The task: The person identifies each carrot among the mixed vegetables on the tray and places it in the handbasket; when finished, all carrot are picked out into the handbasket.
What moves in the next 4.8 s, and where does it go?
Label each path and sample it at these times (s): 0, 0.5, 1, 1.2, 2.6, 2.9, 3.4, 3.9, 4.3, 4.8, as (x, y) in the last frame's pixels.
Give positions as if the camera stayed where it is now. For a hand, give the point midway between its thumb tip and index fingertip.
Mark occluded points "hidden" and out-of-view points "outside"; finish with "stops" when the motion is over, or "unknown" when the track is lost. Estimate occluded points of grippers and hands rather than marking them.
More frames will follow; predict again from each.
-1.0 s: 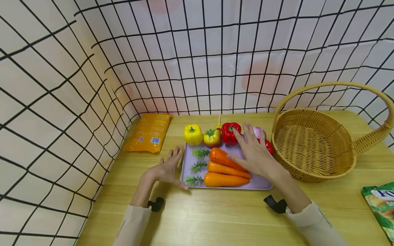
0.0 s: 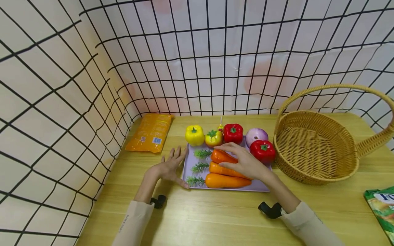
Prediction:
dark orange carrot: (228, 160) (228, 159) (230, 160) (231, 158) (320, 129) (326, 122) (316, 130) (312, 135) stops
right hand: (220, 156) (219, 156) (221, 155) (225, 153) (309, 124) (315, 113) (305, 124) (299, 129) stops

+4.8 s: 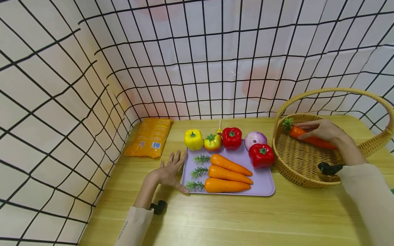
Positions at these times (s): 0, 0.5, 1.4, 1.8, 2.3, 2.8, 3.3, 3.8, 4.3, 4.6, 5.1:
right hand: (297, 132) (299, 124) (246, 145) (223, 157) (221, 158) (221, 158) (221, 158) (222, 159) (221, 159) (221, 159) (221, 155)

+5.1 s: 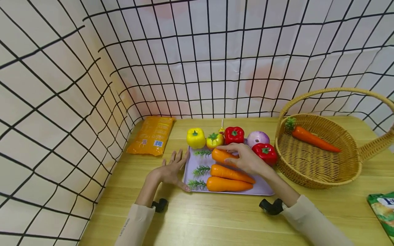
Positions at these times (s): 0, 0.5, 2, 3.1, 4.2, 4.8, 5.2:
orange carrot: (231, 160) (252, 142) (330, 134) (318, 144) (309, 146) stops
right hand: (224, 154) (244, 137) (317, 122) (303, 137) stops

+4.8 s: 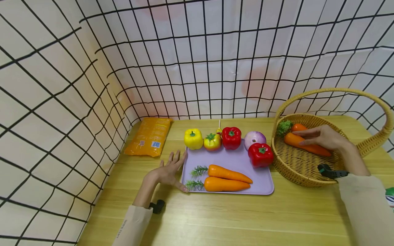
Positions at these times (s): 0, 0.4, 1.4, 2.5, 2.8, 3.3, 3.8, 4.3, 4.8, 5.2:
orange carrot: (229, 174) (229, 174) (229, 174) (229, 174) (229, 174) (229, 173) (228, 173) (228, 173) (228, 169) (235, 162)
right hand: (298, 139) (298, 138) (295, 131) (219, 163) (216, 167) (216, 169) (216, 169) (216, 169) (216, 165) (223, 158)

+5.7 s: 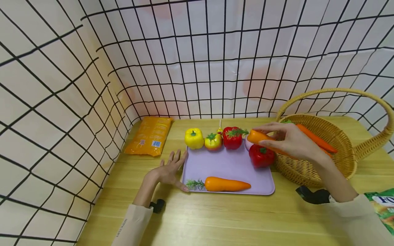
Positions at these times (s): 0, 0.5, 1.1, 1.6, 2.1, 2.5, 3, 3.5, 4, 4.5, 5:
orange carrot: (269, 143) (300, 143) (319, 142) (323, 136) (318, 138) (315, 141) (308, 148) (307, 153) stops
right hand: (259, 137) (288, 134) (304, 131) (308, 123) (302, 127) (297, 135) (292, 140) (290, 147) stops

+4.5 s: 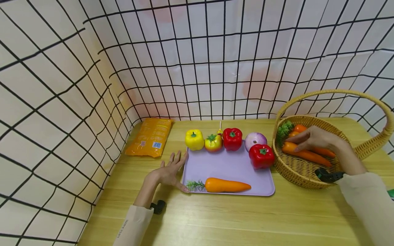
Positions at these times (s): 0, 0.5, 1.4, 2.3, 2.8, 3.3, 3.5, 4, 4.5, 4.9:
right hand: (291, 146) (290, 146) (293, 140) (240, 161) (220, 176) (215, 180) (215, 181) stops

